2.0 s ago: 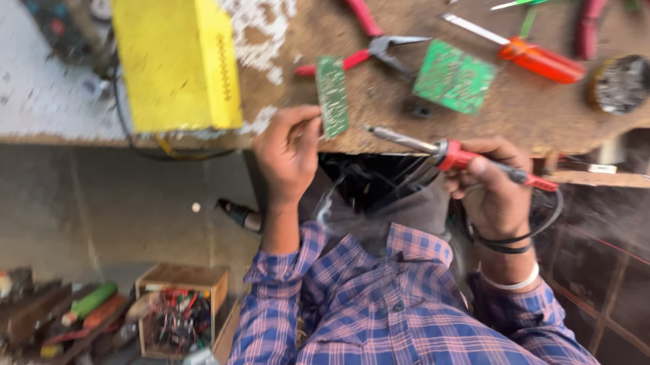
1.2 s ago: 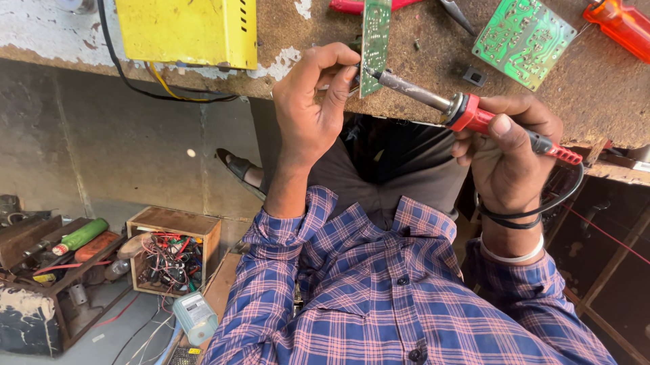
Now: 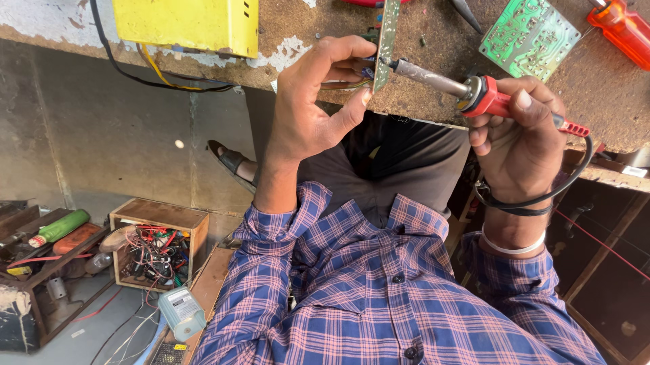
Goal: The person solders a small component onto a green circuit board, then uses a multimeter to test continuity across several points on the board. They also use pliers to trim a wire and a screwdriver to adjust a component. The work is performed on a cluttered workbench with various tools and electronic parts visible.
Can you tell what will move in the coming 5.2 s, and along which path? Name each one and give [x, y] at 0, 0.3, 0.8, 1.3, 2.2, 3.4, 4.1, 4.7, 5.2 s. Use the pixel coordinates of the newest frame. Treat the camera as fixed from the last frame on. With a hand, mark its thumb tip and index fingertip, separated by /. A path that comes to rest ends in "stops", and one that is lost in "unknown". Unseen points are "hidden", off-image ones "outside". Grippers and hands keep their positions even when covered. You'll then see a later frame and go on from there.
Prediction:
red-handled soldering iron: [485, 97] [485, 98] [469, 100] [486, 99] [473, 95] [474, 98] [467, 100] stops
green circuit board with wire connector: [387, 43] [386, 44] [374, 39] [369, 37] [387, 41] stops
left hand: [370, 92]/[367, 51] [372, 96]/[365, 55] [351, 77]/[345, 54] [349, 64]/[338, 52] [366, 66]/[361, 53] [359, 68]/[357, 46] [355, 68]/[355, 50] [355, 65]/[354, 51] [358, 64]/[356, 40]
right hand: [527, 98]/[498, 105] [526, 99]/[501, 104] [510, 100]/[480, 91] [524, 99]/[490, 90] [513, 92]/[486, 85] [491, 126]/[490, 104] [475, 130]/[480, 111] [481, 131]/[481, 106] [486, 128]/[484, 105]

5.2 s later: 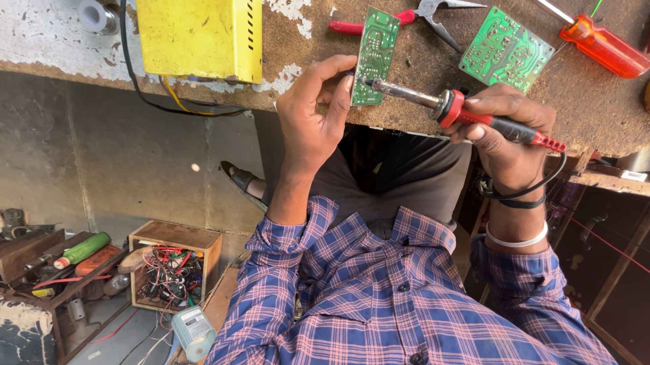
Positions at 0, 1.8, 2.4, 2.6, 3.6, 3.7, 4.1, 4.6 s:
green circuit board with wire connector: [375, 57] [425, 73] [412, 75] [411, 74] [407, 78] stops
red-handled wire cutters: hidden outside outside outside [430, 148] [430, 145] [431, 138] [419, 143]
left hand: [351, 78]/[349, 57] [425, 125]/[440, 74] [425, 125]/[417, 60] [423, 123]/[416, 60] [411, 124]/[412, 69] stops
right hand: [473, 134]/[471, 113] outside unknown

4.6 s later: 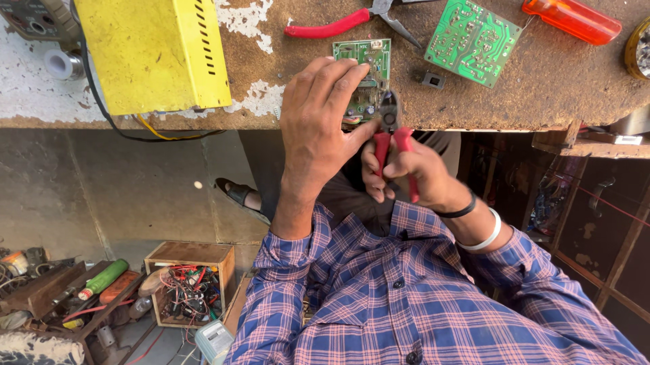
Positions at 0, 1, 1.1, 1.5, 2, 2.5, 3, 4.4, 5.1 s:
green circuit board with wire connector: [364, 79] [380, 74] [378, 75] [369, 69] [367, 69] [364, 73] [384, 70] [345, 72] [382, 70]
red-handled wire cutters: [393, 139] hidden hidden hidden hidden hidden hidden outside outside
wooden drawer: [599, 140] [599, 140] [599, 140] [599, 140] [590, 132] [590, 143] [599, 172] [561, 177] [587, 173]
left hand: [377, 122]/[366, 65] [396, 116]/[375, 63] [394, 115]/[375, 62] [390, 112]/[367, 57] [388, 114]/[366, 55] [384, 118]/[363, 62] [403, 113]/[372, 63] [367, 116]/[342, 59] [394, 115]/[381, 54]

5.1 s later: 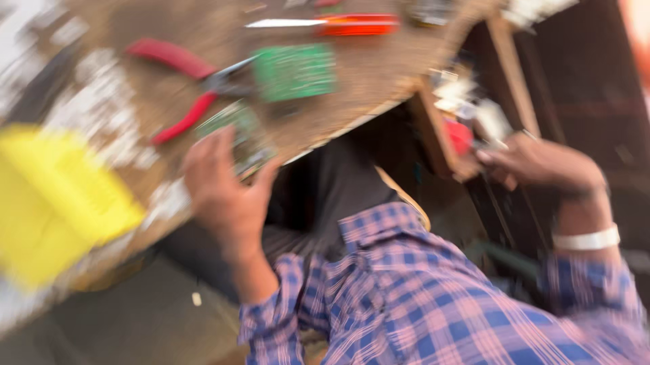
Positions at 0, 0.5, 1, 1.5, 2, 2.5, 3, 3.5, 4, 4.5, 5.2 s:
green circuit board with wire connector: [239, 139] [249, 139] [230, 153] [221, 153] stops
analog multimeter with orange case: hidden hidden hidden [365, 222] [207, 246] [161, 165] [139, 175] [110, 236] [129, 204] [112, 219] [112, 219]
left hand: [278, 162]/[229, 129] [284, 164]/[235, 130] [269, 174]/[213, 146] [251, 241]/[204, 242] [236, 290]/[201, 254] [165, 210]/[119, 178] [134, 219]/[74, 198] [228, 321]/[183, 246] [214, 202]/[195, 182] [331, 225]/[286, 199] [316, 249]/[277, 209]

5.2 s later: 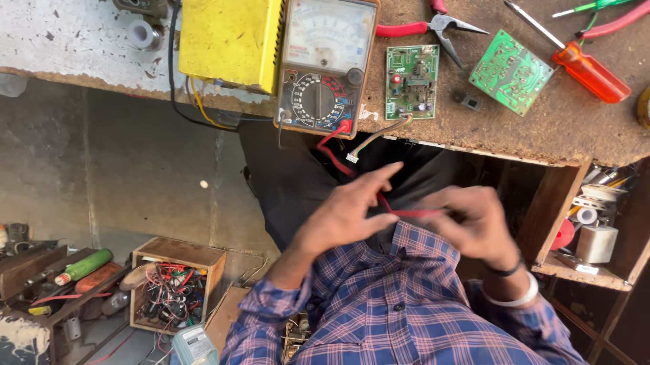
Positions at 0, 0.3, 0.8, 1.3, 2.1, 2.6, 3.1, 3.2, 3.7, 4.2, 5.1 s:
red test probe: hidden [456, 197] [417, 165] [417, 154] [513, 165] [472, 157] [467, 151] [464, 153] [464, 159] stops
grey test probe: hidden hidden [363, 181] [387, 192] [360, 197] [373, 177] [337, 166] [349, 159] [362, 132] [371, 133] [368, 130]
left hand: [395, 220]/[397, 164] [411, 234]/[411, 211] [380, 185]/[382, 167] [377, 213]/[402, 177] [377, 203]/[375, 184] [392, 149]/[387, 138] [349, 162]/[355, 142] [363, 154]/[372, 134] [372, 134]/[384, 123] [393, 127]/[391, 120] [392, 123]/[392, 116]
right hand: [429, 215]/[424, 213] [383, 239]/[376, 228] [404, 199]/[408, 168] [419, 168]/[433, 156] [470, 145]/[453, 126] [438, 144]/[437, 119] [429, 143]/[429, 125] [429, 142]/[429, 127] [429, 145]/[427, 133] stops

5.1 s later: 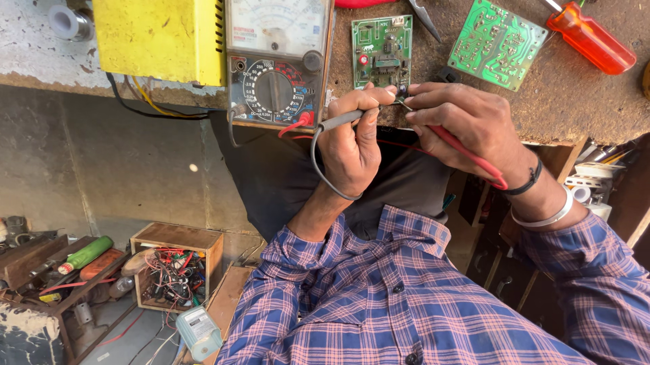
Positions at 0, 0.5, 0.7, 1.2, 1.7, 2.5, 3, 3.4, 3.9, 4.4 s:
red test probe: [459, 147] [461, 146] [459, 146] [463, 120] [460, 117] [460, 122] [470, 128] [465, 130] [473, 127] [464, 136]
right hand: [416, 127]/[418, 119] [417, 128]/[419, 118] [418, 127]/[420, 118] [420, 107]/[424, 96] [415, 106]/[419, 93] [417, 107]/[418, 94] [425, 115]/[428, 108] [420, 121]/[424, 110] [426, 113]/[430, 105] [421, 122]/[424, 112]

